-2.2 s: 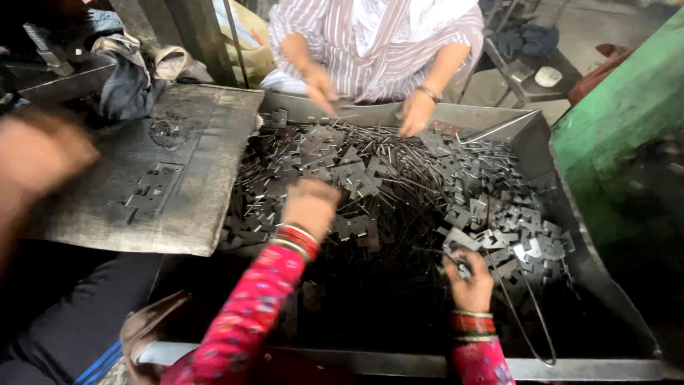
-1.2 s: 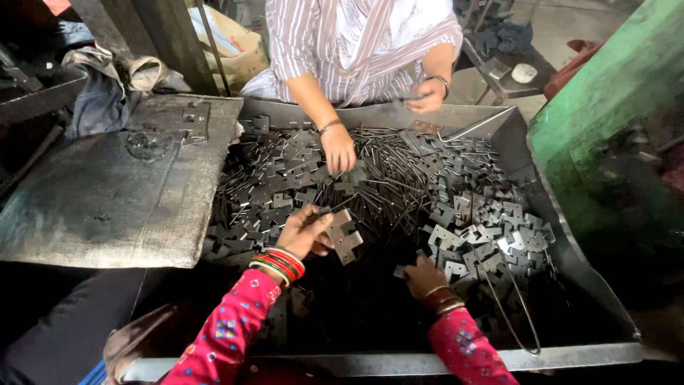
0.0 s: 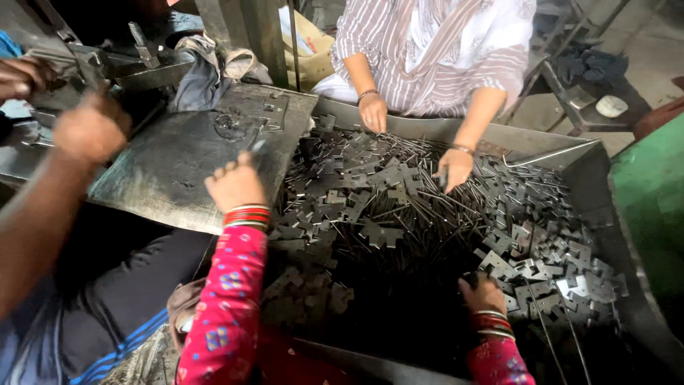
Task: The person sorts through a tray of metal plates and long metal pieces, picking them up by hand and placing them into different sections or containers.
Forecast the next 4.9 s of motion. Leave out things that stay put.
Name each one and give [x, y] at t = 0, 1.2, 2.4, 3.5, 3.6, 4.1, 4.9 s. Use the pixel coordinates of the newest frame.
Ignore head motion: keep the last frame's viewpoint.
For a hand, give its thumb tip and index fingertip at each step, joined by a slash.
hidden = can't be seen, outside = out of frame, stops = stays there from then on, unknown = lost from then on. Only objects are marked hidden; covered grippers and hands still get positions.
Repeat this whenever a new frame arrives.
notched steel hinge plate: [254, 144] [224, 179] [224, 179] [224, 179] [224, 179] [224, 179] hidden
shiny notched hinge plate: hidden hidden [390, 235] [201, 179] [201, 179] [201, 179] hidden
notched steel hinge plate: hidden hidden hidden [521, 297] [497, 303] [394, 292] [402, 344]
left hand: [245, 168]/[242, 158] [386, 243]/[386, 236] [378, 243]/[387, 229] [385, 240]/[382, 235] [378, 238]/[378, 230] [376, 239]/[375, 236] [255, 173]/[247, 170]
right hand: [458, 279]/[477, 272] [463, 270]/[464, 274] [440, 261]/[465, 265] [541, 295]/[528, 291] [515, 294]/[497, 286] [402, 305]/[402, 296] [506, 300]/[471, 303]

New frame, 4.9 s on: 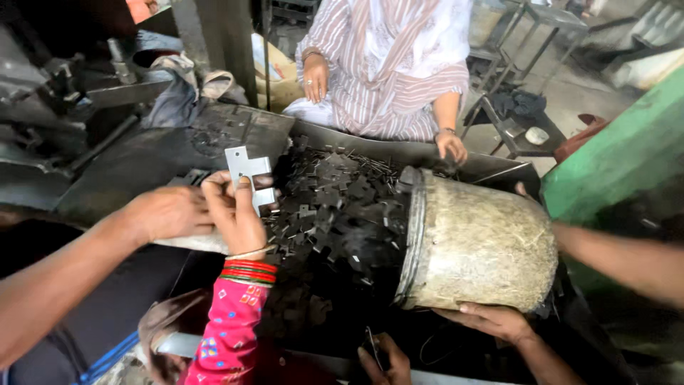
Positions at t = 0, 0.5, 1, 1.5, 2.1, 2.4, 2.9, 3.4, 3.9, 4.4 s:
long U-shaped metal wire: [513, 341] [513, 341] [513, 341] [513, 341] [513, 341] hidden hidden hidden [488, 315] [510, 321]
notched steel hinge plate: [373, 348] [358, 346] [339, 353] [406, 344] hidden hidden hidden hidden hidden hidden
shiny notched hinge plate: [250, 178] [237, 188] [229, 195] [297, 216] [379, 296] [361, 253] [197, 174] hidden hidden hidden
left hand: [243, 177]/[236, 174] [232, 189]/[227, 182] [222, 197]/[218, 187] [291, 215]/[293, 208] [371, 311]/[371, 293] [348, 274]/[348, 265] [211, 184]/[199, 173] [401, 304]/[394, 290] [448, 327]/[453, 318] [455, 317]/[463, 300]
right hand: [464, 300]/[435, 304] [417, 203]/[366, 232] [403, 145]/[329, 138] [410, 323]/[397, 317] [400, 315]/[396, 307] [411, 349]/[426, 334] [409, 342]/[422, 331] [436, 325]/[447, 317] [538, 333]/[552, 338] [584, 349]/[588, 350]

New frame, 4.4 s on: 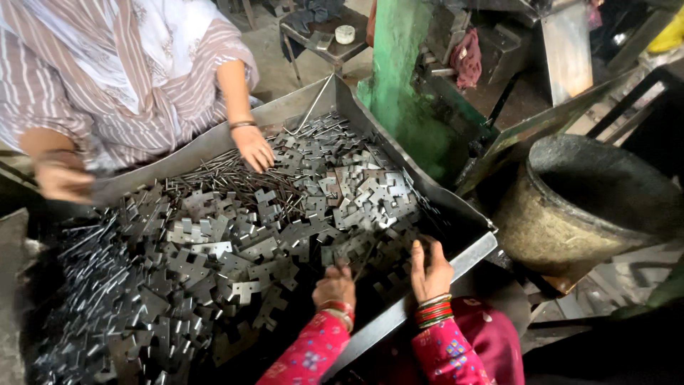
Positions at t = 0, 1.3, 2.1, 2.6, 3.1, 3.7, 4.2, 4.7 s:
long U-shaped metal wire: [367, 262] [332, 306] [141, 321] outside stops
shiny notched hinge plate: hidden hidden hidden [302, 312] [330, 275] [292, 337] outside outside
left hand: [339, 282]/[337, 261] [303, 330]/[315, 302] [151, 354]/[137, 348] [177, 351]/[165, 338] [249, 350]/[246, 342] [213, 335]/[206, 309] [262, 352]/[247, 330] outside
right hand: [419, 246]/[425, 241] [419, 248]/[421, 243] [376, 272]/[388, 262] [327, 305]/[339, 279] [352, 294]/[354, 281] [323, 323]/[326, 308] [285, 309]/[271, 321] [296, 318]/[303, 294]

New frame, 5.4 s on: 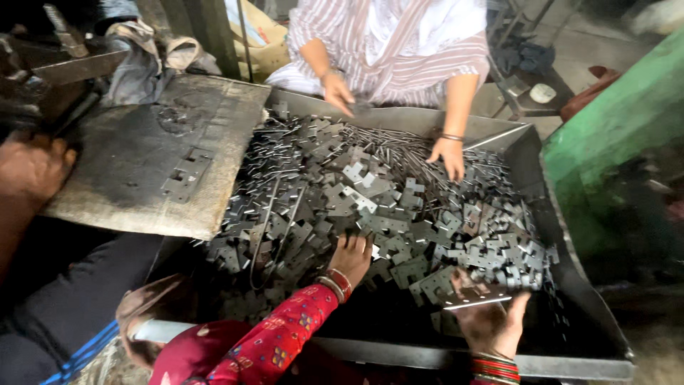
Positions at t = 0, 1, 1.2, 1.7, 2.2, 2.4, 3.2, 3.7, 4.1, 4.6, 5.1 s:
rusty notched hinge plate: [478, 299] [437, 298] [407, 280] [197, 144] [186, 171] [186, 171] [186, 171] hidden hidden hidden hidden
notched steel hinge plate: hidden [393, 236] [404, 277] [196, 144] [177, 171] [177, 171] [177, 171] hidden hidden hidden hidden
notched steel hinge plate: hidden hidden hidden hidden [474, 265] [511, 290] [504, 304] [409, 268] [210, 128] [178, 170] [178, 170]
notched steel hinge plate: hidden hidden hidden hidden hidden hidden [384, 222] [405, 265] [209, 128] [162, 169] [162, 169]
shiny notched hinge plate: hidden hidden hidden hidden hidden hidden hidden hidden hidden [448, 278] [449, 296]
left hand: [366, 252]/[370, 235] [384, 240]/[388, 230] [404, 289]/[400, 268] [195, 163]/[187, 158] [372, 269]/[369, 264] [367, 281]/[366, 271] [379, 222]/[383, 218] [399, 280]/[398, 270] [204, 160]/[201, 150] [347, 226]/[347, 218] [352, 236]/[352, 216]
right hand: [514, 289]/[478, 284] [457, 285]/[446, 279] [423, 270]/[404, 272] [430, 298]/[445, 280] [502, 287]/[499, 276] [509, 308]/[499, 289] [492, 295]/[483, 290] [414, 291]/[415, 275] [409, 296]/[426, 282] [443, 283]/[451, 269] [441, 288]/[434, 281]

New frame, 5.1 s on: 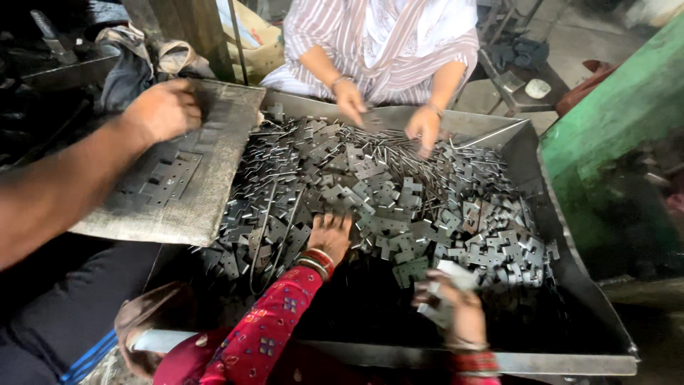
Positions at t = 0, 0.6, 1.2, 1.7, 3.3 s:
shiny notched hinge plate: [447, 292] [398, 269] [412, 267] [212, 142] hidden
left hand: [348, 236]/[348, 216] [351, 219]/[350, 211] [401, 289]/[399, 268] [210, 170]/[207, 159] [338, 248]/[328, 235]
right hand: [438, 285]/[431, 278] [387, 269]/[392, 266] [419, 270]/[402, 267] [397, 280]/[410, 271] [397, 245]/[391, 233]

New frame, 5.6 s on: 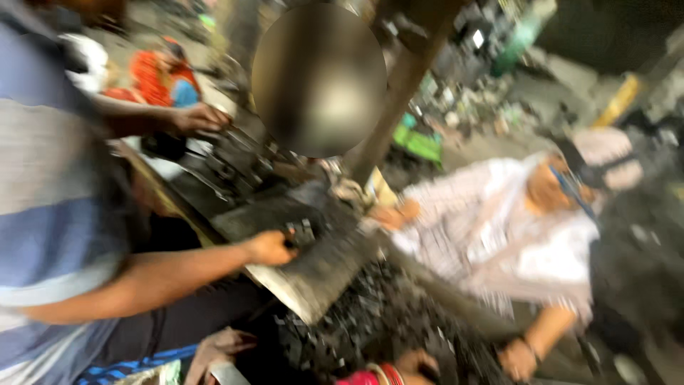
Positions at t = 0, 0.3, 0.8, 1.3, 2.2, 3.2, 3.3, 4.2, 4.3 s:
notched steel hinge plate: hidden outside outside [438, 355] [332, 258] hidden hidden hidden hidden
shiny notched hinge plate: hidden hidden hidden hidden hidden outside outside [401, 276] [365, 250]
left hand: [396, 343]/[402, 330] outside outside [415, 360]/[436, 352] outside outside outside [383, 290]/[383, 287] [355, 262]/[355, 258]

